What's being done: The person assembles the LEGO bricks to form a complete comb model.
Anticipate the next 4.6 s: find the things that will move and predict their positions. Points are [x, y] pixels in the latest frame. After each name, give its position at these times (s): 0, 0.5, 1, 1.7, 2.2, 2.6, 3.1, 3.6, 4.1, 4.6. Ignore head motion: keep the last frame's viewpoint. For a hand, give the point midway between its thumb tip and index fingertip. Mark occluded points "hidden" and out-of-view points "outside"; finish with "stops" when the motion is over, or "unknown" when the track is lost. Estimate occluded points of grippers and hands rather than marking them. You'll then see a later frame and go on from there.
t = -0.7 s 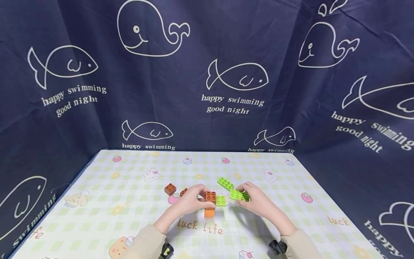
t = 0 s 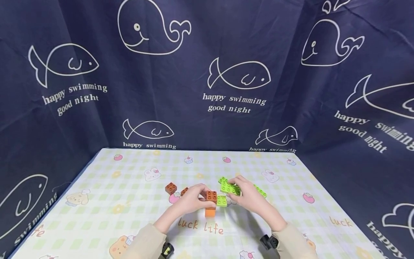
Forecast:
lime green 2x4 LEGO plate: [230, 189] [225, 188] [220, 190] [218, 193] stops
right hand: [231, 190] [225, 189] [220, 191] [217, 194] stops

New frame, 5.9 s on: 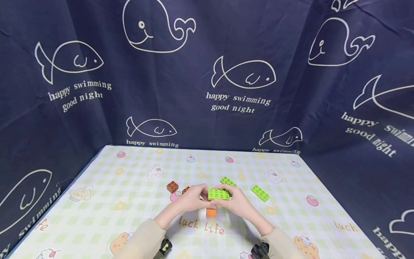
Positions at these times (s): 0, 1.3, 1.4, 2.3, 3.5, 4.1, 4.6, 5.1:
brown 2x2 LEGO brick: [186, 190] [188, 190] [188, 191] [188, 193] [188, 190] [195, 188] [200, 184] [206, 182]
left hand: [216, 204] [196, 191] [195, 192] [193, 196] [192, 193] [199, 190] [204, 185] [210, 182]

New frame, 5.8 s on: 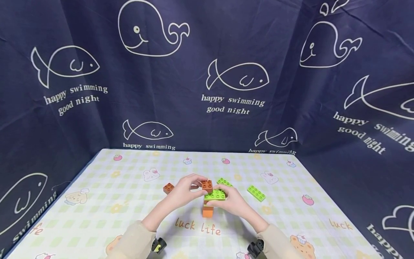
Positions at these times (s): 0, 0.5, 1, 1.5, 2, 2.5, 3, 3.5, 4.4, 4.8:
right hand: [212, 197] [212, 198] [212, 198] [212, 198] [211, 198] [211, 198] [212, 198] [212, 198] [217, 196] [224, 200]

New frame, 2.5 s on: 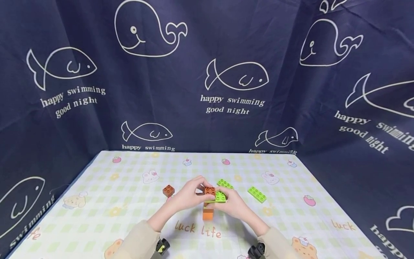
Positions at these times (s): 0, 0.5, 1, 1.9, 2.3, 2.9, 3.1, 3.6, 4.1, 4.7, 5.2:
right hand: [211, 200] [212, 200] [212, 200] [217, 198] [225, 201] [233, 200] [236, 200] [246, 198] [252, 196] [256, 192] [259, 192]

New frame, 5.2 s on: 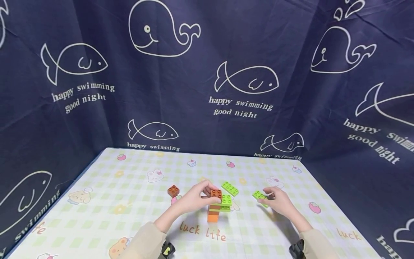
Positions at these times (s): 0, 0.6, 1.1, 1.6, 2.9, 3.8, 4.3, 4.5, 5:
lime green 2x4 LEGO plate: [261, 197] [262, 197] [261, 198] [262, 200] [259, 196] [253, 189] [250, 186] [249, 186] [244, 185]
right hand: [265, 196] [264, 199] [265, 200] [262, 203] [260, 198] [254, 189] [251, 187] [249, 187] [243, 186]

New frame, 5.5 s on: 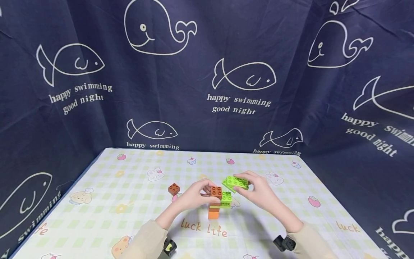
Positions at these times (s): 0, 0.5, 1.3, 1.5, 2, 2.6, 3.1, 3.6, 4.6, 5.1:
lime green 2x4 LEGO plate: [237, 182] [232, 183] [225, 188] [224, 188] stops
right hand: [238, 183] [232, 184] [224, 188] [224, 189] [223, 189] [222, 190] stops

